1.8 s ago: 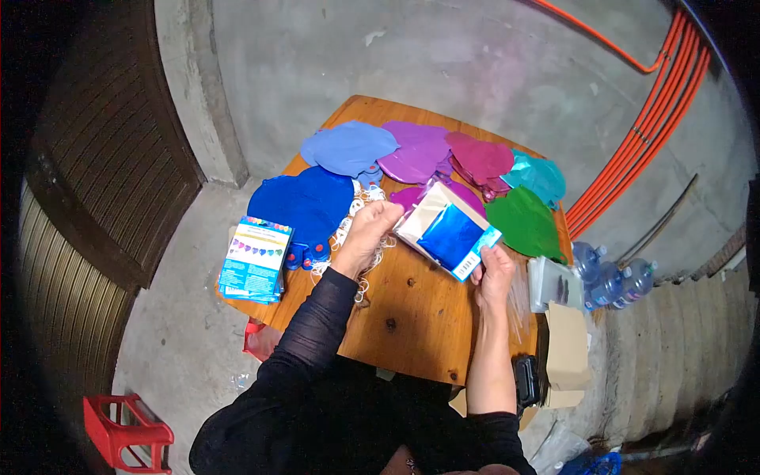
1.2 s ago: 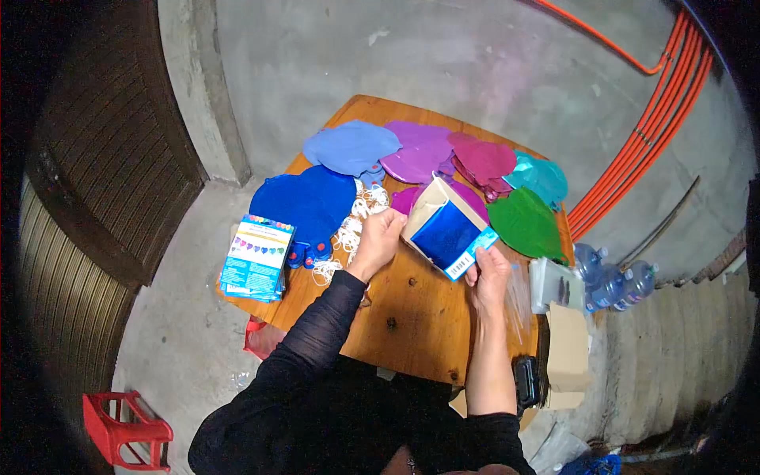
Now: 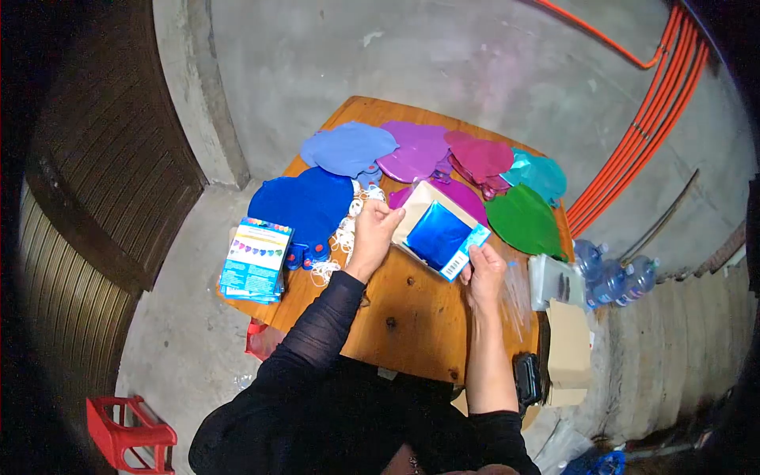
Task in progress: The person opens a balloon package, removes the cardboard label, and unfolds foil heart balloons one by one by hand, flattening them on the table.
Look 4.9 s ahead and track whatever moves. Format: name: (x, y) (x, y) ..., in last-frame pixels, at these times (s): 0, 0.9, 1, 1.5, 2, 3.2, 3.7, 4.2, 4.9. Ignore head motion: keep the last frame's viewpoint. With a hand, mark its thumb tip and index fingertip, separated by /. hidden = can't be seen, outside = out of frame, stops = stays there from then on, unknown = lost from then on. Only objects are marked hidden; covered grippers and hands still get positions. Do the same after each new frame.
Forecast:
bagged foil balloon package with blue printed label: (438, 232) (420, 222) (421, 221) (419, 221) (417, 221) (433, 222) (416, 322) (407, 350) (407, 353)
left hand: (397, 208)/(393, 207) (413, 225)/(413, 204) (416, 225)/(416, 207) (415, 227)/(416, 211) (411, 223)/(411, 205) (430, 242)/(436, 244) (349, 260)/(348, 242) (426, 329)/(423, 322) (428, 331)/(450, 312)
right hand: (474, 245)/(466, 251) (446, 254)/(436, 261) (446, 253)/(437, 260) (444, 252)/(436, 262) (475, 239)/(466, 241) (476, 240)/(467, 245) (454, 294)/(458, 301) (442, 310)/(439, 307) (452, 320)/(457, 308)

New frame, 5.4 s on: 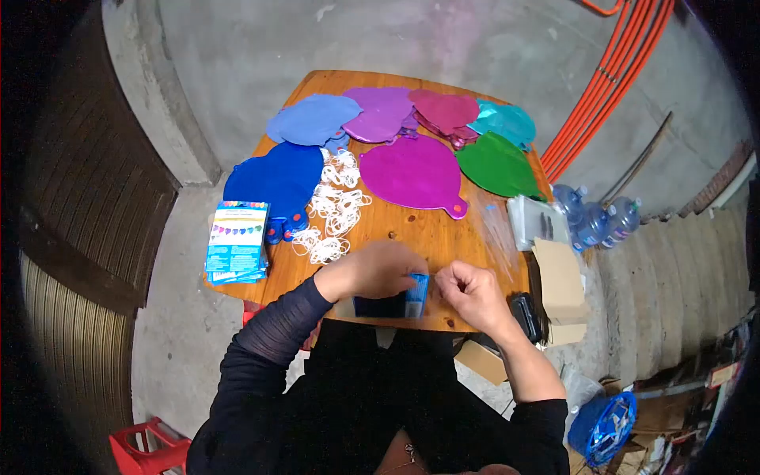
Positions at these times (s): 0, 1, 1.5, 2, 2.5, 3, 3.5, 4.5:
bagged foil balloon package with blue printed label: (382, 299) (410, 264) (410, 266) (415, 265) (417, 269) (419, 276) (421, 277) (415, 278)
left hand: (407, 288)/(414, 278) (406, 301)/(409, 282) (408, 298)/(408, 286) (415, 296)/(413, 288) (419, 300)/(415, 294) (420, 309)/(419, 300) (419, 312)/(420, 302) (428, 321)/(421, 306)
right hand: (439, 283)/(444, 287) (494, 265)/(496, 265) (483, 261)/(489, 262) (462, 349)/(468, 345) (443, 318)/(452, 308) (449, 317)/(452, 303) (442, 311)/(452, 299) (459, 321)/(469, 311)

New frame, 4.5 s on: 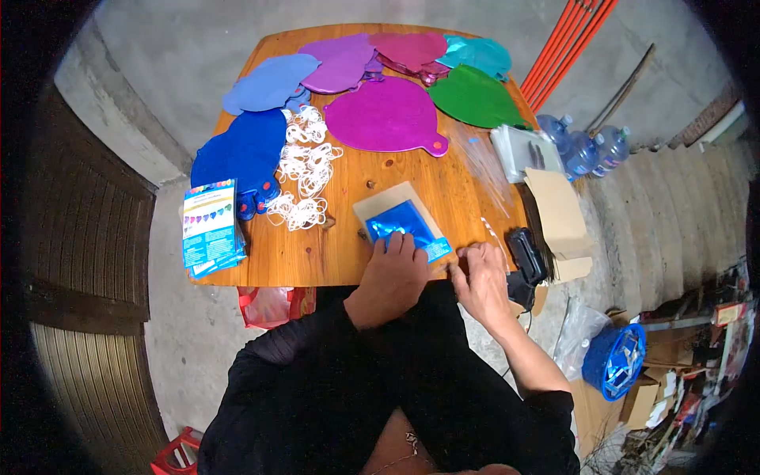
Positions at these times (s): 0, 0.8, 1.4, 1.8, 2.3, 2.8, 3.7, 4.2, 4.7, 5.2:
bagged foil balloon package with blue printed label: (401, 227) (409, 270) (392, 277) (393, 274) (392, 277) (396, 283) (396, 284) (397, 281) (398, 276) (394, 276)
left hand: (423, 272)/(413, 256) (416, 237)/(414, 204) (399, 239)/(409, 234) (405, 228)/(408, 223) (416, 238)/(420, 228) (423, 249)/(423, 236) (419, 245)/(420, 235) (420, 246)/(416, 238) (420, 242)/(418, 235) (415, 233)/(415, 227)
right hand: (456, 267)/(466, 255) (458, 282)/(459, 289) (452, 258)/(449, 263) (472, 220)/(471, 214) (424, 227)/(423, 216) (433, 226)/(435, 224) (428, 234)/(433, 227) (431, 229)/(436, 229) (437, 217)/(442, 217) (437, 229)/(442, 221)

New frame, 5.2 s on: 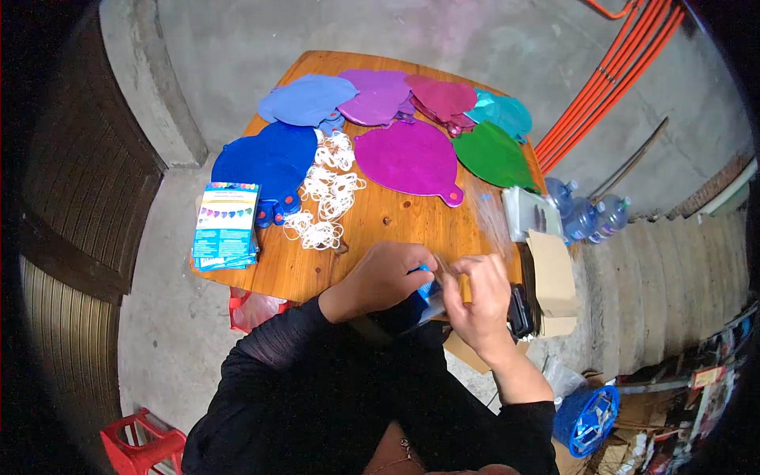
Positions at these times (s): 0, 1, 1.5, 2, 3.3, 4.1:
bagged foil balloon package with blue printed label: (404, 309) (408, 302) (387, 254) (405, 260) (405, 267) (405, 270)
thin adhesive backing strip: (444, 267) (462, 260) hidden hidden hidden hidden
left hand: (429, 274)/(429, 269) (424, 267)/(425, 261) (420, 228)/(426, 219) (435, 293)/(446, 284) (379, 317)/(388, 297) (376, 308)/(376, 302)
right hand: (450, 274)/(457, 267) (477, 248)/(479, 253) (511, 274)/(509, 287) (461, 367)/(468, 367) (459, 383)/(466, 381) (434, 309)/(441, 308)

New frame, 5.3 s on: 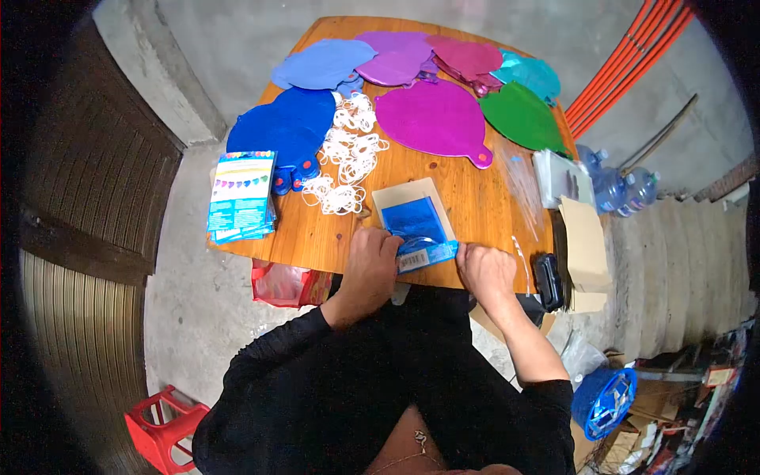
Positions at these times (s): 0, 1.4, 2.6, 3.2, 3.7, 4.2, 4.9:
bagged foil balloon package with blue printed label: (414, 224) (419, 240) (233, 192) (240, 193) stops
left hand: (392, 259)/(399, 240) (419, 291)/(415, 271) (234, 219)/(238, 214) (381, 322)/(390, 275) (364, 307)/(369, 303) (220, 384)/(218, 390) (165, 254)/(127, 249)
right hand: (461, 245)/(476, 262) (451, 314)/(462, 315) (431, 313)/(434, 311) (410, 317)/(405, 317) (390, 304)/(385, 293) (393, 315)/(384, 302) (394, 303)/(386, 293)

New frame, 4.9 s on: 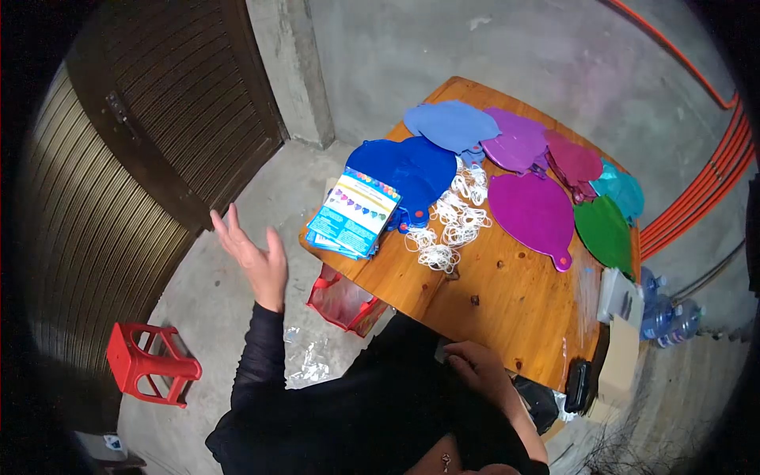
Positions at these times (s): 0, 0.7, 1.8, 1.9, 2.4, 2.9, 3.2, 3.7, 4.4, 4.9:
bagged foil balloon package with blue printed label: (354, 211) (354, 211) (430, 225) (448, 234) (507, 274) (500, 271) (496, 265) (486, 274) (356, 210) (358, 211)
left hand: (268, 231)/(234, 207) (320, 227)/(300, 219) (381, 241)/(372, 233) (401, 249)/(391, 240) (468, 275)/(460, 267) (461, 272)/(454, 265) (454, 268)/(448, 262) (447, 279)/(445, 269) (328, 212)/(324, 214) (321, 215)/(310, 212)
right hand: (452, 360)/(449, 349) (402, 231)/(395, 237) (472, 238)/(468, 246) (516, 229)/(508, 229) (565, 254)/(553, 267) (551, 252)/(530, 256) (535, 267)/(530, 270) (550, 256)/(543, 259) (489, 297)/(486, 303) (491, 297)/(487, 302)

